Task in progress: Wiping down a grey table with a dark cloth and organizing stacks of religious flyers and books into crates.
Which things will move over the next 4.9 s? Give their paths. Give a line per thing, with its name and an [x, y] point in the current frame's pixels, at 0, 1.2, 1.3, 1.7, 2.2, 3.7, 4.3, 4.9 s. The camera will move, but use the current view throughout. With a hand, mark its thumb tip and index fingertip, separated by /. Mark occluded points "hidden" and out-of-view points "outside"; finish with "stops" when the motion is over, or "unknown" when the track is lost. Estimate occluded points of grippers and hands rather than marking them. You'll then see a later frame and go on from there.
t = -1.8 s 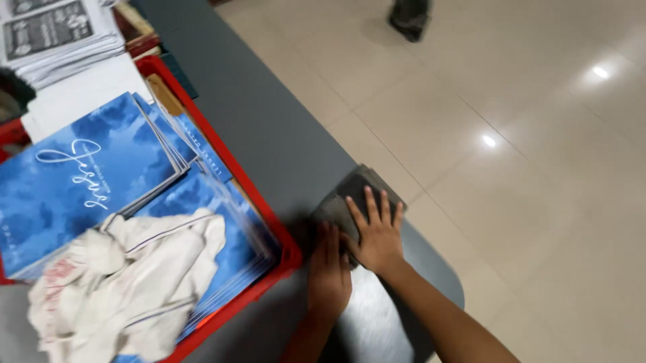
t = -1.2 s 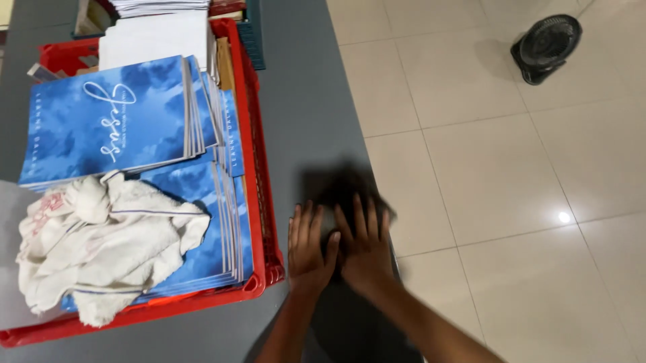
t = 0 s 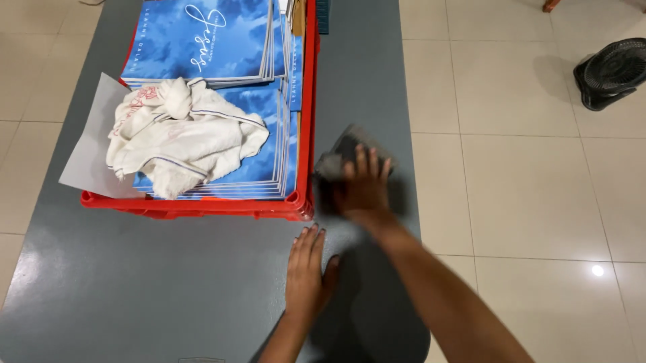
dark grey cloth: [351, 166] [401, 278] [407, 235] [301, 322] [39, 320] [21, 31] outside outside
left hand: [335, 259]/[320, 232] [361, 290]/[358, 255] [347, 302]/[341, 265] [184, 303]/[154, 282] [110, 296]/[101, 257] [88, 83]/[94, 56] outside outside
right hand: [333, 190]/[346, 159] [380, 291]/[379, 260] [375, 255]/[384, 218] [319, 320]/[308, 292] [95, 329]/[110, 283] [81, 90]/[91, 56] outside outside

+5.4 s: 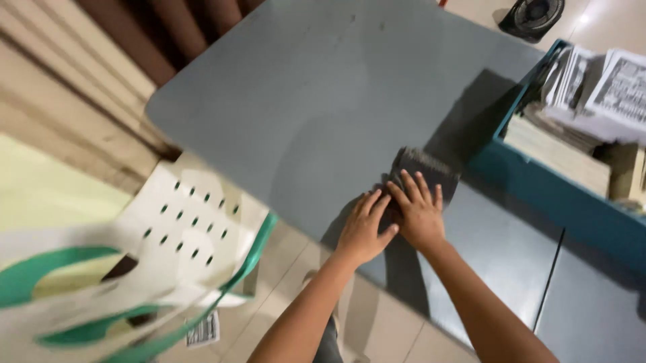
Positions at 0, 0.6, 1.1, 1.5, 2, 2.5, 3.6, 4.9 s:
dark grey cloth: [422, 184] [451, 196] stops
black-and-white printed flyer: [204, 330] [204, 330] [204, 330] [204, 330] [204, 330] outside outside outside
left hand: [396, 227]/[386, 195] outside/[310, 344] outside outside outside outside outside outside
right hand: [391, 215]/[392, 183] [318, 357]/[311, 327] outside outside outside outside outside outside

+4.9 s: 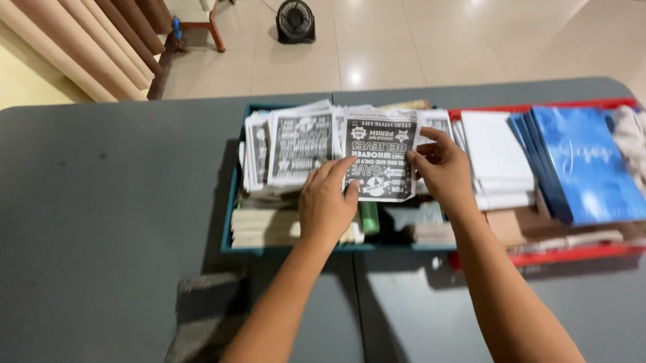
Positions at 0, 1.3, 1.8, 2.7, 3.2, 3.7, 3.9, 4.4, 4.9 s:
dark grey cloth: [210, 318] [222, 293] [227, 268] [93, 292] [382, 297] [445, 303] [553, 315] [643, 308] outside
black-and-white printed flyer: [380, 155] [369, 124] stops
left hand: [356, 183]/[353, 157] [200, 319]/[182, 297] [208, 333]/[188, 300] [79, 311]/[67, 292] [294, 343]/[299, 303] [408, 320]/[406, 284] [457, 309]/[445, 270] [629, 301]/[620, 273] outside
right hand: [410, 154]/[417, 131] [217, 327]/[202, 300] [209, 320]/[198, 284] [71, 356]/[60, 317] [349, 321]/[356, 287] [428, 329]/[432, 292] [515, 321]/[533, 289] [620, 335]/[624, 298] outside

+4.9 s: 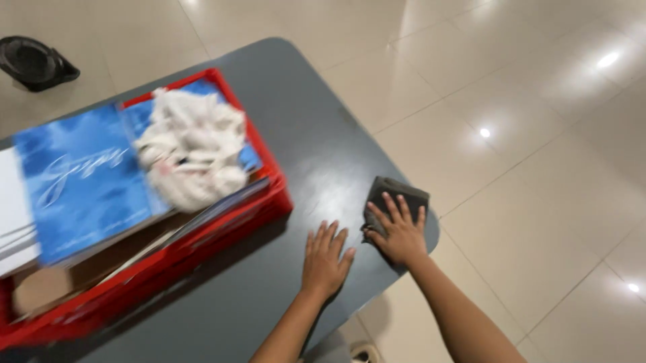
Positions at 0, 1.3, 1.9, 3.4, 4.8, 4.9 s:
dark grey cloth: [395, 212] [402, 54] [310, 13] [26, 37] outside outside
left hand: [352, 250]/[344, 229] [388, 46]/[380, 45] [294, 4]/[294, 14] [6, 35]/[12, 46] outside outside
right hand: [366, 232]/[371, 203] [399, 42]/[392, 45] outside/[302, 12] [5, 31]/[1, 40] outside outside

